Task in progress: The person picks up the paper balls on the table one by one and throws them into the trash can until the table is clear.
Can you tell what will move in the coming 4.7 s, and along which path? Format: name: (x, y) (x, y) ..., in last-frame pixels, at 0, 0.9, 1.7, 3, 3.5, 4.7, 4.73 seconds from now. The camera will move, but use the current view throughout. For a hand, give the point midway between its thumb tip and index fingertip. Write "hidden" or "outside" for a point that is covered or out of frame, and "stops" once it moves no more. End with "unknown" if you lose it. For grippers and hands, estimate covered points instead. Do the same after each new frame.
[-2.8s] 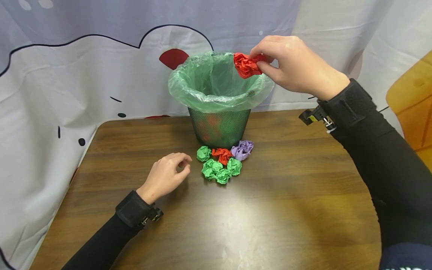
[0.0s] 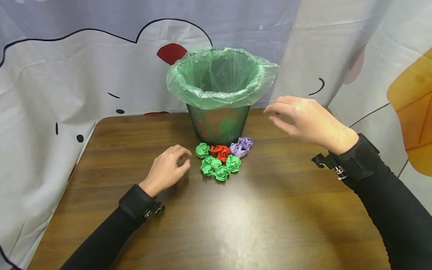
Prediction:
green crumpled paper ball: (203, 150) (203, 150) (203, 150) (191, 140) (188, 128) (177, 68) (177, 66)
left hand: (188, 158) (194, 148) (203, 148) (191, 138) (187, 125) (176, 65) (177, 64)
right hand: (265, 117) (258, 155) (258, 161) (254, 167) stops

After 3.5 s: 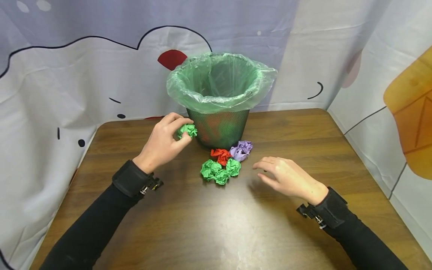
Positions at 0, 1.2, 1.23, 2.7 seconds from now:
green crumpled paper ball: (188, 131) (177, 73) (177, 71) hidden
left hand: (187, 129) (177, 71) (177, 70) (198, 56)

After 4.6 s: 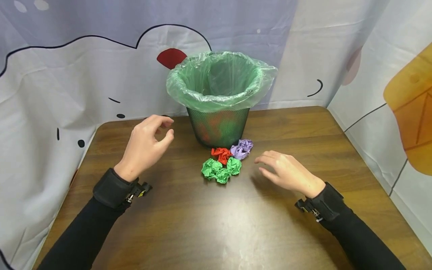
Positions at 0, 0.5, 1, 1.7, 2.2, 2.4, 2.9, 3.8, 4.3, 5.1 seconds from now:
purple crumpled paper ball: (246, 145) (246, 145) (246, 145) (246, 145) (244, 146) (245, 147) (255, 143) (263, 130) (258, 111) (256, 76)
left hand: (171, 127) (178, 141) (175, 144) (182, 156) (185, 160) (186, 161) (185, 161) (188, 163) stops
right hand: (254, 165) (251, 155) (249, 148) (245, 150) (245, 149) (246, 147) (255, 144) (265, 132) (261, 114) (259, 79)

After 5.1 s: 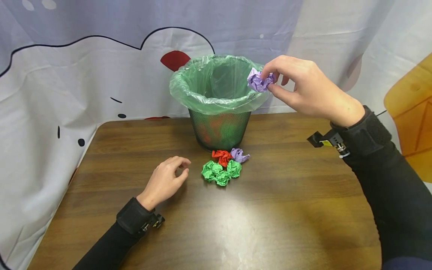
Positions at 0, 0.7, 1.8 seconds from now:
purple crumpled paper ball: (260, 80) (255, 55) hidden
right hand: (263, 83) (259, 59) (246, 65)

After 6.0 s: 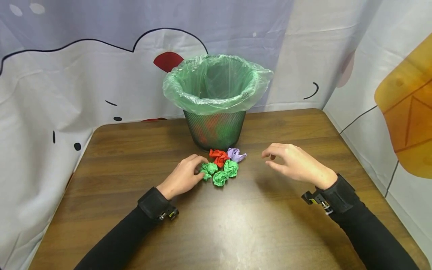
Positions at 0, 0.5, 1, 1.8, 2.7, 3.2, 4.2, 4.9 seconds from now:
green crumpled paper ball: (209, 171) (203, 166) (196, 153) (187, 124) (187, 75) (196, 63) hidden hidden
left hand: (204, 168) (198, 164) (190, 150) (178, 121) (177, 71) (187, 57) (183, 75) (174, 109)

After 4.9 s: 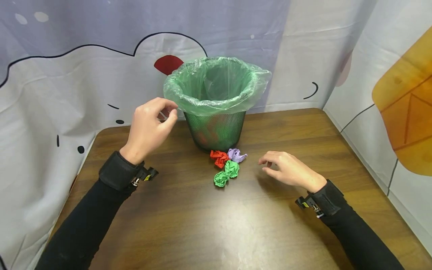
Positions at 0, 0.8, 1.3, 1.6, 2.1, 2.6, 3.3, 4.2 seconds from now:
purple crumpled paper ball: (236, 155) (236, 155) (236, 155) (236, 155) (236, 155) (236, 156) (237, 155) (245, 151)
left hand: (173, 111) (180, 141) (182, 149) (184, 152) (187, 155) (187, 159) stops
right hand: (257, 166) (254, 166) (252, 164) (251, 163) (241, 157) (234, 156) (235, 155) (246, 151)

